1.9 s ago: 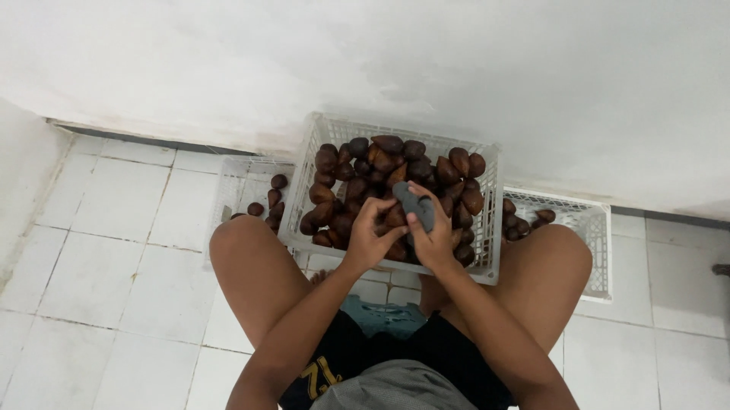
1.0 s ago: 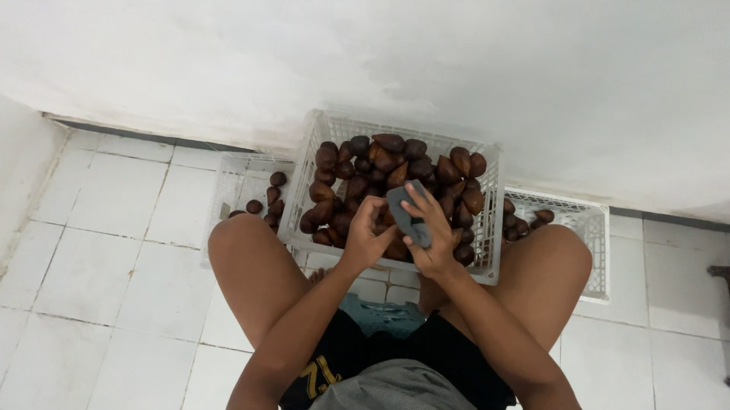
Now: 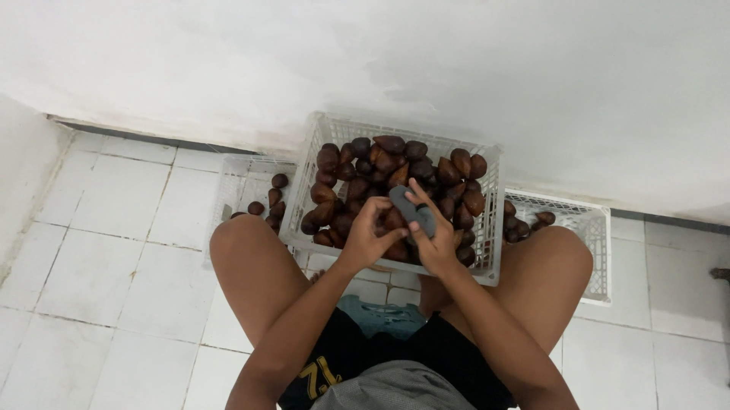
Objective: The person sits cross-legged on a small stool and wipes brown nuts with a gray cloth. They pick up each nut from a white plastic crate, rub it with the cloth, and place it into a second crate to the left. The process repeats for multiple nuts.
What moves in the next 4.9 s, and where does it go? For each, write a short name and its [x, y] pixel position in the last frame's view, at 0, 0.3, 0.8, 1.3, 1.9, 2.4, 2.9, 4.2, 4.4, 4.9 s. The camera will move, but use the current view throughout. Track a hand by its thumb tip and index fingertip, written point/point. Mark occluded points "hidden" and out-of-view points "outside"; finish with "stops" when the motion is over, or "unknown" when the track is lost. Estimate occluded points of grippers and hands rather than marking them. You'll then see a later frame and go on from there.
gray cloth: [413, 210] [427, 222] [428, 213] [412, 216] [430, 205] [425, 215] [426, 214] [437, 203] [438, 205] [433, 208]
dark brown teardrop-shaped nut: [395, 219] [417, 229] [408, 223] [397, 220] [401, 211] [410, 218] [406, 221] [413, 217] [404, 212] [408, 213]
left hand: [407, 228]/[394, 209] [420, 242]/[418, 223] [411, 234]/[402, 210] [410, 226]/[403, 203] [409, 216]/[400, 198] [413, 229]/[411, 207] [412, 229]/[409, 207] [420, 228]/[413, 201] [412, 224]/[403, 202] [414, 224]/[407, 197]
right hand: [410, 219]/[406, 192] [441, 192]/[421, 203] [434, 204]/[420, 192] [404, 226]/[410, 198] [438, 200]/[429, 208] [440, 186]/[422, 198] [439, 200]/[425, 206] [465, 180]/[439, 194] [461, 214]/[450, 207] [447, 183]/[441, 197]

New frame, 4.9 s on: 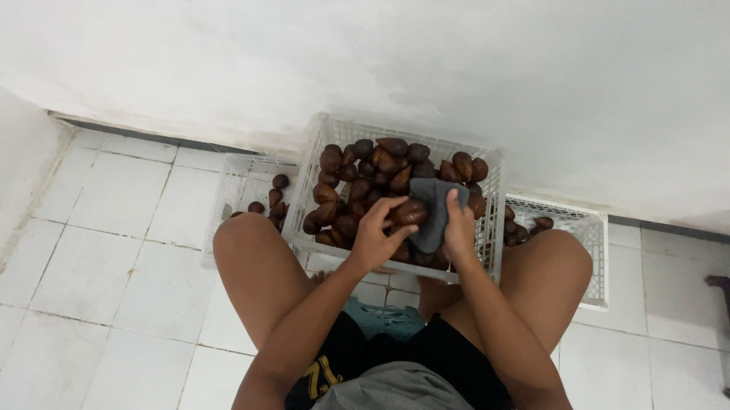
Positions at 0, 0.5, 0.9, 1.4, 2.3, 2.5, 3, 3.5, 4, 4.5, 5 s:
dark brown teardrop-shaped nut: [409, 213] [405, 222] [407, 212] [410, 228] [419, 230] [413, 220] [417, 232] [406, 213] [416, 224] [420, 229] [407, 225]
left hand: [416, 224]/[408, 197] [413, 232]/[407, 208] [412, 223]/[401, 205] [420, 241]/[412, 217] [422, 243]/[423, 217] [416, 235]/[409, 210] [421, 244]/[416, 224] [413, 223]/[404, 198] [420, 237]/[411, 208] [413, 238]/[417, 221] [419, 238]/[403, 218]
right hand: [448, 184]/[441, 199] [432, 196]/[416, 215] [464, 196]/[448, 193] [427, 198]/[417, 214] [445, 188]/[435, 215] [463, 179]/[438, 193] [443, 194]/[430, 214] [451, 195]/[435, 196] [466, 184]/[447, 207] [449, 193]/[433, 219] [419, 216]/[414, 207]

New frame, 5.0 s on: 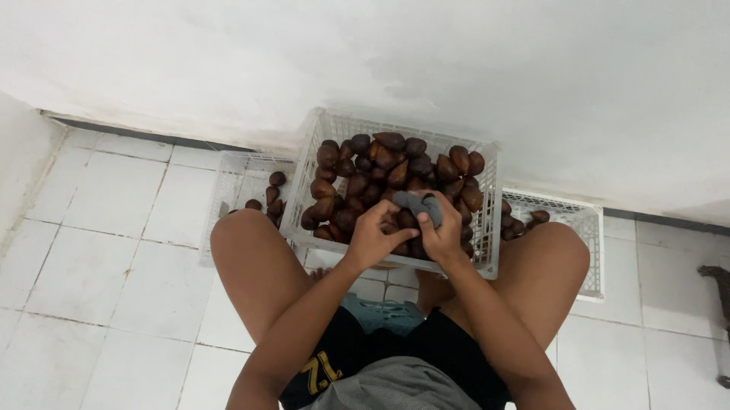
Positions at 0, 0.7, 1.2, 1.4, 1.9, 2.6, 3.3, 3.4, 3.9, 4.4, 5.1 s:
gray cloth: [419, 206] [421, 209] [428, 206] [430, 206] [425, 212] [419, 206] [432, 205] [446, 197] [426, 210] [411, 228] [285, 228]
dark brown teardrop-shaped nut: [405, 219] [409, 227] [416, 222] [419, 230] [416, 217] [406, 226] [417, 232] [422, 230] [411, 236] [387, 216] [263, 210]
left hand: [417, 231]/[401, 212] [415, 222]/[409, 223] [410, 216]/[413, 222] [417, 226]/[415, 232] [417, 228]/[409, 205] [416, 236]/[404, 218] [417, 229]/[414, 229] [419, 232]/[416, 226] [414, 235]/[410, 231] [384, 227]/[377, 194] [135, 212]/[145, 194]
right hand: [418, 209]/[412, 201] [421, 211]/[417, 204] [465, 184]/[439, 191] [448, 195]/[432, 215] [445, 176]/[420, 195] [412, 202]/[422, 212] [444, 192]/[436, 215] [465, 180]/[454, 202] [432, 198]/[426, 218] [388, 219]/[398, 205] [277, 203]/[278, 190]

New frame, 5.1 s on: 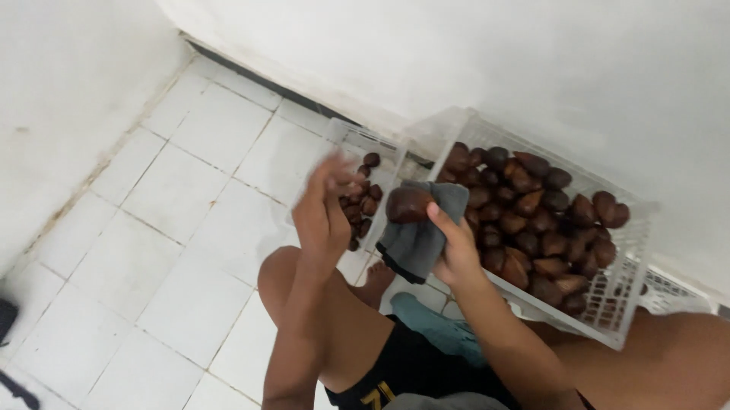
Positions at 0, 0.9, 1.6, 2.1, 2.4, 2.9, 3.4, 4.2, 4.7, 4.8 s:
gray cloth: [424, 230] [362, 209] [358, 192] [354, 180] [411, 197] [515, 256] [662, 247] [693, 241] [615, 239] [606, 245]
orange-brown teardrop-shaped nut: [529, 202] [529, 202] [529, 202] [529, 202] [529, 202] [529, 202] [529, 202] [540, 204] [555, 230] [546, 236]
left hand: [324, 179]/[340, 165] [306, 111]/[300, 98] [310, 115]/[305, 103] [378, 148]/[365, 145] [417, 155]/[404, 169] [510, 257]/[508, 221] [511, 222]/[523, 227] [544, 216]/[529, 200] [561, 240]/[564, 216] [562, 243]/[568, 226]
right hand: [431, 205]/[425, 189] [366, 188]/[368, 206] [356, 177]/[368, 196] [343, 164]/[349, 152] [407, 190]/[427, 165] [525, 261]/[527, 232] [684, 238]/[686, 237] [722, 224]/[717, 231] [601, 234]/[609, 221] [609, 263]/[604, 215]

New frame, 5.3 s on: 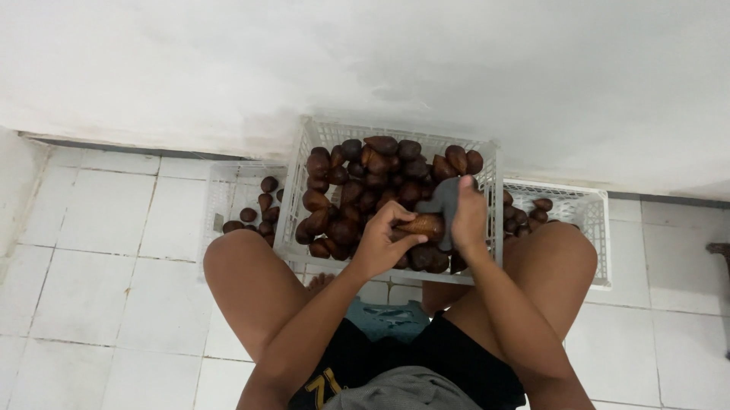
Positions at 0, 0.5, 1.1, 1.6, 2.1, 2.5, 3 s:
gray cloth: [445, 207] [421, 227] [435, 216] [437, 207] [440, 204] [410, 226] [429, 214]
orange-brown teardrop-shaped nut: [423, 227] [406, 232] [417, 232] [406, 218] [417, 228] [390, 229] [406, 217]
left hand: [423, 234]/[411, 223] [413, 237]/[396, 227] [421, 242]/[419, 222] [411, 224]/[403, 210] [418, 237]/[414, 219] [404, 232]/[404, 225] [408, 225]/[404, 214]
right hand: [468, 183]/[447, 204] [441, 214]/[415, 209] [454, 190]/[438, 220] [464, 200]/[436, 184] [457, 178]/[442, 211] [398, 239]/[401, 214] [445, 180]/[428, 200]

